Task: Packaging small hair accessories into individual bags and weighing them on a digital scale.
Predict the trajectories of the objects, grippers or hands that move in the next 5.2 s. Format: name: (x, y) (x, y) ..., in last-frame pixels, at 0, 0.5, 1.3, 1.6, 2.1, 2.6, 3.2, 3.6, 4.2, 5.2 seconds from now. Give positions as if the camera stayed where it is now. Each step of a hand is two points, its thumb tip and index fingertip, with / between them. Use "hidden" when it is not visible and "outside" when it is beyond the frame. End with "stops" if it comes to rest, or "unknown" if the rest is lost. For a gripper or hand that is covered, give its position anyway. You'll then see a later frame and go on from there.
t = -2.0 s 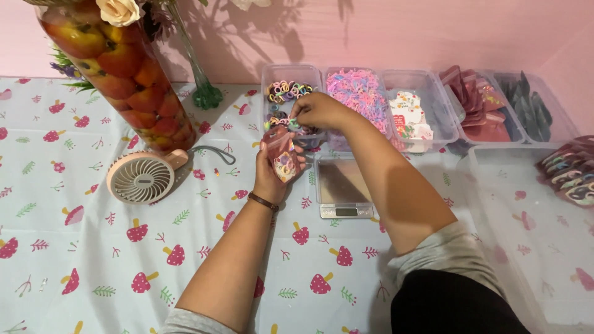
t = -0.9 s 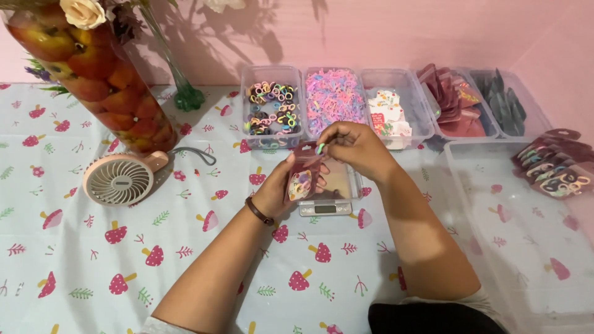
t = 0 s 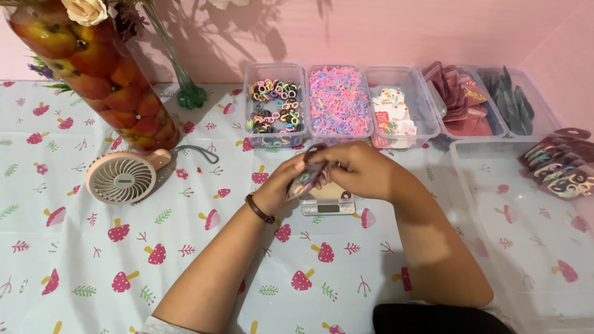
pink zip pouch: (307, 173) (290, 160) (303, 172) (310, 183) (308, 187) (307, 185) (307, 185) (306, 186) (268, 153) (265, 154)
green hair tie: (304, 177) (286, 167) (297, 177) (305, 189) (303, 192) (301, 188) (302, 190) hidden hidden hidden
left hand: (303, 163)/(324, 160) (271, 145)/(311, 141) (291, 158)/(323, 155) (303, 168)/(330, 165) (306, 170)/(327, 171) (300, 169)/(325, 172) (303, 170)/(324, 176) (304, 171)/(326, 175) (248, 138)/(284, 133) (247, 139)/(272, 131)
right hand: (335, 170)/(314, 165) (351, 187)/(348, 186) (328, 155)/(324, 148) (325, 163)/(314, 162) (327, 178)/(312, 171) (325, 165)/(312, 159) (320, 170)/(312, 170) (321, 172)/(313, 173) (338, 133)/(329, 135) (272, 124)/(275, 133)

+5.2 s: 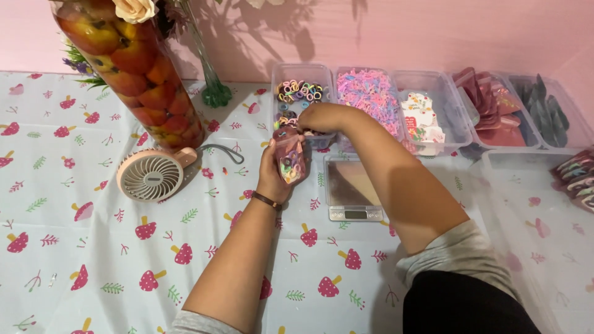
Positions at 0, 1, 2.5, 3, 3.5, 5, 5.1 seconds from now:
pink zip pouch: (290, 156) (290, 158) (290, 159) (291, 159) (292, 158) (319, 176) (319, 176)
left hand: (273, 140)/(297, 133) (272, 142)/(302, 138) (274, 142)/(303, 137) (274, 141)/(302, 138) (276, 141)/(306, 137) (321, 168)/(329, 155) (322, 168)/(331, 156)
right hand: (299, 126)/(301, 135) (313, 128)/(305, 122) (312, 133)/(312, 137) (312, 133)/(309, 134) (321, 132)/(314, 124) (347, 174)/(324, 160) (346, 173)/(325, 160)

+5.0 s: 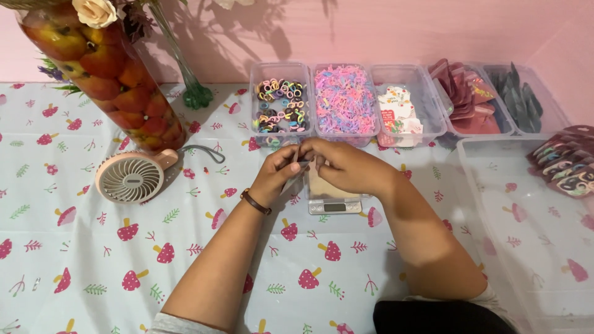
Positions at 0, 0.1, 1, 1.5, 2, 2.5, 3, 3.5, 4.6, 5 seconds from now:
pink zip pouch: (297, 171) (296, 171) (269, 154) (272, 156) (273, 156) (273, 156) (274, 155) (302, 168) (308, 177) (308, 176)
dark and blue hair tie: hidden hidden hidden hidden hidden (293, 125) (298, 125) (316, 147) hidden hidden
left hand: (299, 163)/(307, 151) (300, 163)/(309, 151) (255, 141)/(283, 134) (253, 138)/(280, 133) (256, 137)/(283, 131) (256, 136)/(283, 130) (252, 140)/(286, 134) (298, 161)/(314, 146) (302, 164)/(324, 158) (303, 165)/(322, 161)
right hand: (322, 167)/(300, 155) (322, 166)/(301, 154) (314, 118)/(303, 125) (269, 118)/(287, 129) (295, 130)/(289, 130) (293, 123)/(285, 116) (299, 125)/(291, 119) (315, 148)/(315, 138) (321, 154)/(310, 152) (337, 182)/(318, 173)

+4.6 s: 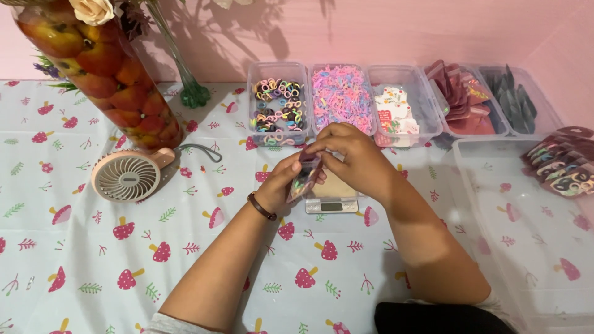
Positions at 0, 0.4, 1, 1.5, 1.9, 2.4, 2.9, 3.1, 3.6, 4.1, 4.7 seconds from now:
pink zip pouch: (304, 176) (304, 176) (307, 173) (311, 168) (313, 170) (314, 164) (318, 145) (343, 130) (541, 161) (587, 191) (577, 185)
left hand: (298, 163)/(321, 158) (299, 165)/(319, 161) (294, 160)/(326, 167) (305, 151)/(303, 152) (308, 151)/(306, 154) (317, 169)/(310, 154) (261, 145)/(282, 147) (269, 144)/(282, 150) (279, 149)/(286, 153) stops
right hand: (318, 153)/(307, 152) (333, 182)/(315, 173) (324, 163)/(320, 155) (320, 153)/(317, 130) (316, 159)/(321, 157) (322, 154)/(323, 152) (330, 136)/(331, 132) (358, 126)/(359, 116) (559, 147)/outside outside outside

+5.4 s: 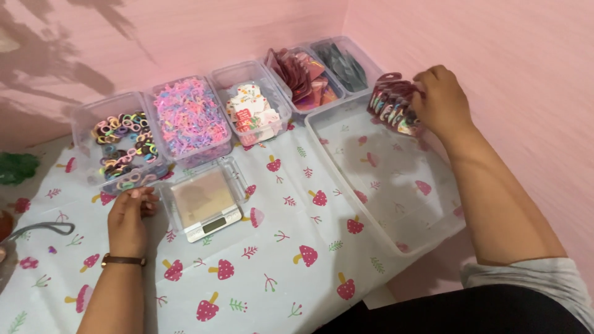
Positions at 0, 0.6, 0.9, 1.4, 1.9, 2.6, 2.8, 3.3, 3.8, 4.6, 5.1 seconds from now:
pink zip pouch: hidden hidden (313, 92) (312, 50) (194, 130) (162, 206) (161, 213) (169, 213) (146, 204) (135, 208) (135, 209)
left hand: (136, 193)/(150, 190) (138, 193)/(153, 192) (142, 192)/(155, 192) (142, 192)/(156, 192) (135, 187)/(156, 172) (158, 207)/(172, 175) (185, 216)/(187, 178) (163, 208)/(185, 187) (108, 200)/(156, 173) (94, 203)/(147, 177) (94, 201)/(146, 175)
right hand: (419, 94)/(415, 80) (309, 93)/(315, 93) (318, 87)/(319, 89) (330, 61)/(341, 53) (211, 139)/(222, 139) (181, 180)/(171, 172) (166, 216)/(148, 213) (184, 193)/(174, 186) (257, 118)/(258, 115) (248, 97)/(240, 99) (245, 132)/(245, 109)

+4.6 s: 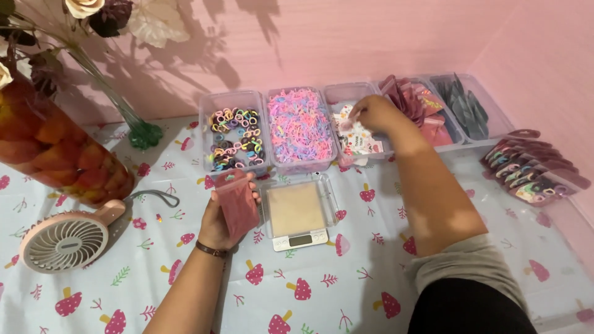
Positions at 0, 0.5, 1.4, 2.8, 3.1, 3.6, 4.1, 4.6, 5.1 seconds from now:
pink zip pouch: (237, 202) (237, 203) (252, 206) (218, 196) (220, 193) stops
small white thank-you card: hidden hidden (298, 139) (222, 203) (225, 203) stops
left hand: (210, 190)/(251, 174) (211, 188)/(251, 172) (233, 196)/(267, 178) (195, 182)/(226, 166) (200, 182)/(227, 166) stops
right hand: (361, 119)/(350, 119) (343, 151)/(346, 127) (307, 132)/(306, 124) (253, 151)/(243, 150) (222, 154)/(230, 157) (226, 170)/(232, 176) (237, 161)/(230, 158) (248, 151)/(237, 150) (241, 154)/(227, 153)

